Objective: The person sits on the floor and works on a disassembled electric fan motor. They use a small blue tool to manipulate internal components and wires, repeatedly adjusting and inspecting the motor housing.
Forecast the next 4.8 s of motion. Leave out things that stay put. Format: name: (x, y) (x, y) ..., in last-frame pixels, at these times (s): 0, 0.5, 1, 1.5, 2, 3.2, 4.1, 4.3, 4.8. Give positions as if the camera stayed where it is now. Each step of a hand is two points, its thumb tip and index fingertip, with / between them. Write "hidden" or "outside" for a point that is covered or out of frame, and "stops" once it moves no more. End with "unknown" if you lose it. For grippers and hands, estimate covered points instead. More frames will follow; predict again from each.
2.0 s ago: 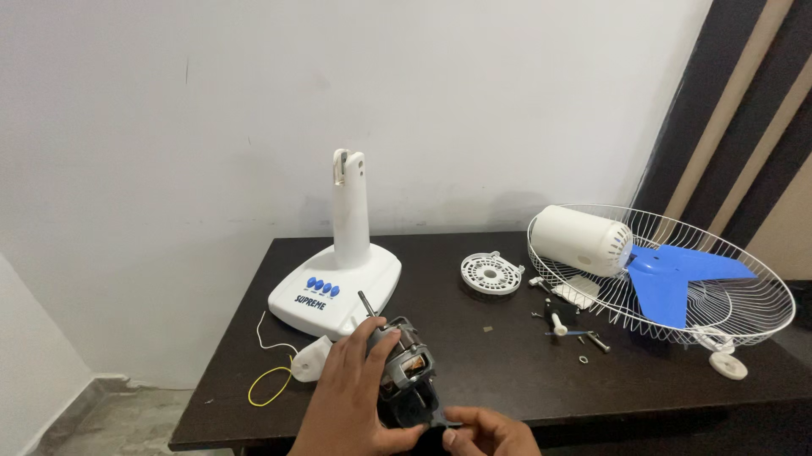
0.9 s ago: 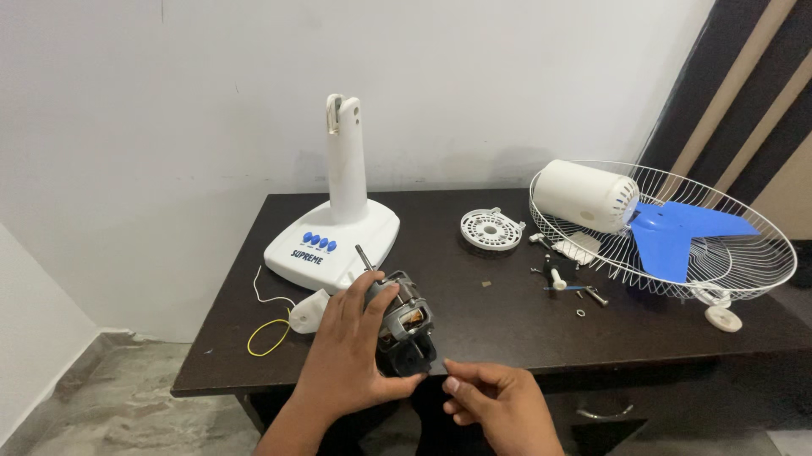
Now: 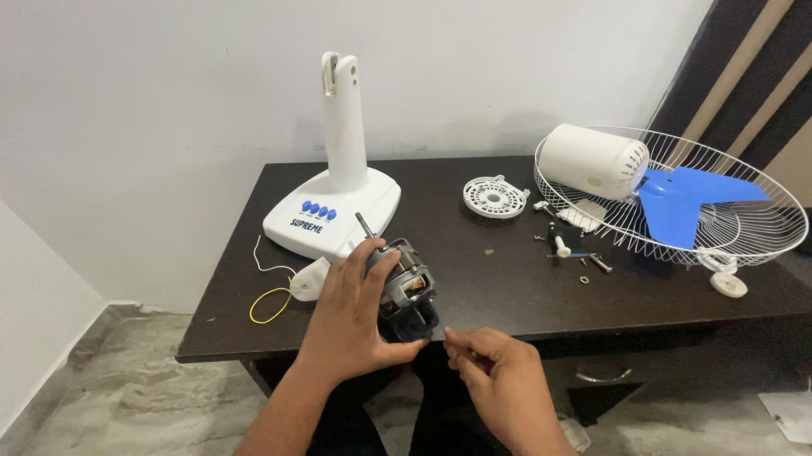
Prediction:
small blue screwdriver: (440, 329) (451, 321) (459, 291) (451, 283) (451, 283) (458, 292) (533, 271) stops
black plastic gearbox housing: (412, 320) (414, 317) (416, 318) (416, 319) (418, 319) (411, 324) (427, 308) (428, 300) (430, 300)
left hand: (419, 345)/(393, 253) (419, 344)/(395, 252) (420, 344)/(396, 253) (419, 344)/(397, 253) (417, 344)/(397, 253) (417, 348)/(392, 254) (420, 328)/(395, 240) (420, 323)/(396, 238) (422, 329)/(396, 231)
right hand: (454, 355)/(445, 329) (466, 341)/(462, 327) (467, 299)/(467, 290) (436, 299)/(440, 303) (447, 307)/(449, 318) (449, 342)/(453, 312) (409, 322)/(444, 257) (404, 327)/(443, 248) (413, 324)/(456, 273)

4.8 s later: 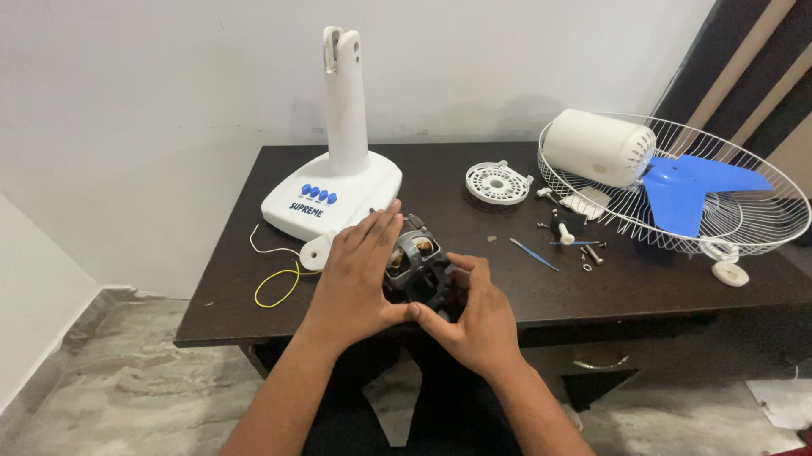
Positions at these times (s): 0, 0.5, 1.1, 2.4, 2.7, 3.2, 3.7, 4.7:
black plastic gearbox housing: (430, 284) (432, 281) (434, 287) (437, 295) (445, 305) (447, 311) (456, 311) (626, 189)
left hand: (423, 313)/(398, 214) (415, 308)/(402, 217) stops
right hand: (413, 308)/(456, 257) (429, 304)/(452, 276) (434, 307)/(453, 285) (455, 302)/(458, 298) (470, 304)/(464, 302) (462, 317)/(463, 305) (472, 312)/(464, 303) (630, 193)/(635, 165)

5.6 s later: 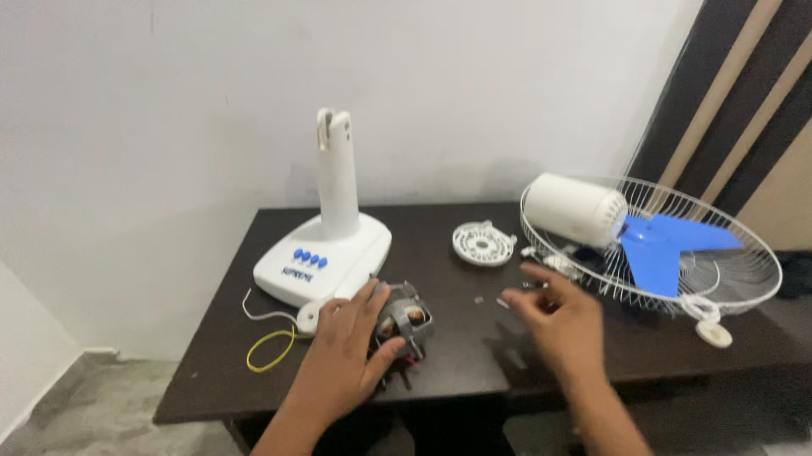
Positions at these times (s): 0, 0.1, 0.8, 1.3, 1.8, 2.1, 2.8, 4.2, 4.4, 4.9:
grey metal fan motor with wired white bracket: (401, 319) (397, 322) (392, 327) (405, 327) (416, 328) (414, 333) (407, 334) (399, 329) stops
left hand: (399, 351)/(381, 295) (400, 353)/(377, 293) (400, 368)/(377, 302) (386, 339)/(388, 314) (401, 366)/(404, 322) (397, 377)/(382, 319) (420, 346)/(362, 315) (413, 362)/(381, 291) (398, 347)/(377, 292) (395, 341)/(378, 287)
right hand: (511, 304)/(524, 277) (453, 317)/(465, 293) (414, 327)/(412, 305) (402, 352)/(416, 290) (407, 370)/(432, 290) (409, 373)/(433, 292) (408, 372)/(436, 300) (435, 341)/(434, 320) (440, 329)/(431, 319) (436, 330)/(434, 320)

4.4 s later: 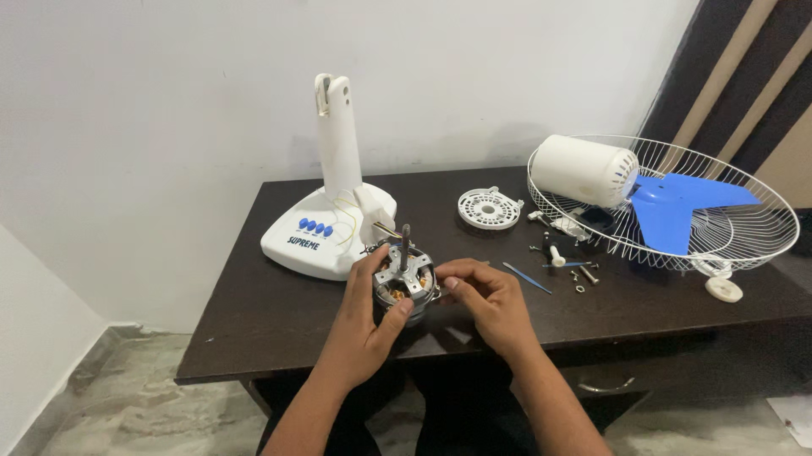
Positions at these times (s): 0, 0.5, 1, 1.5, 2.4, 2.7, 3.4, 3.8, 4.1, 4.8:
grey metal fan motor with wired white bracket: (405, 281) (407, 277) (442, 284) (437, 278) stops
left hand: (406, 300)/(384, 248) (403, 294)/(385, 244) (446, 310)/(438, 262) (439, 283)/(436, 238) (442, 322)/(442, 262) (439, 318)/(446, 264) (439, 321)/(447, 272) (439, 320)/(448, 272) (437, 323)/(442, 272) (437, 314)/(439, 264)
right hand: (448, 284)/(439, 275) (444, 284)/(441, 275) (475, 313)/(477, 303) (461, 305)/(467, 307) (463, 312)/(466, 303) (464, 310)/(468, 305) (461, 308)/(466, 309) (463, 309)/(467, 310) (470, 334)/(482, 322) outside/(447, 455)

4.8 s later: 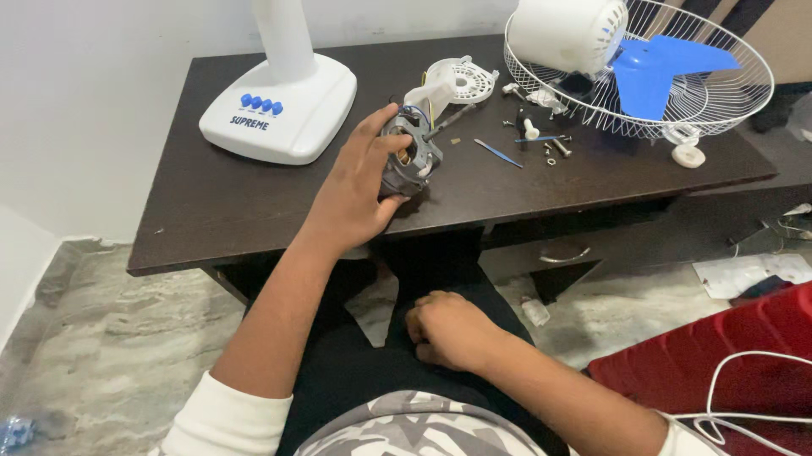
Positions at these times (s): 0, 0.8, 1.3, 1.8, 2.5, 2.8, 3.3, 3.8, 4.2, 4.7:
grey metal fan motor with wired white bracket: (407, 155) (407, 156) (410, 153) (410, 157) (405, 153) (408, 158) (407, 164) (399, 162) (396, 168) (388, 166)
small blue screwdriver: (500, 153) (500, 153) (500, 153) (500, 153) (500, 153) (500, 153) (500, 153) (504, 196) (500, 212) (447, 192)
left hand: (406, 202)/(406, 143) (405, 203)/(406, 144) (402, 207)/(405, 145) (405, 207)/(405, 147) (407, 204)/(402, 140) (415, 214)/(404, 142) (420, 211)/(397, 158) (420, 212)/(386, 164) (421, 215)/(380, 138) (409, 212)/(370, 128)
right hand: (426, 351)/(422, 336) (421, 375)/(428, 372) (381, 333)/(388, 334) (367, 333)/(372, 327) unknown

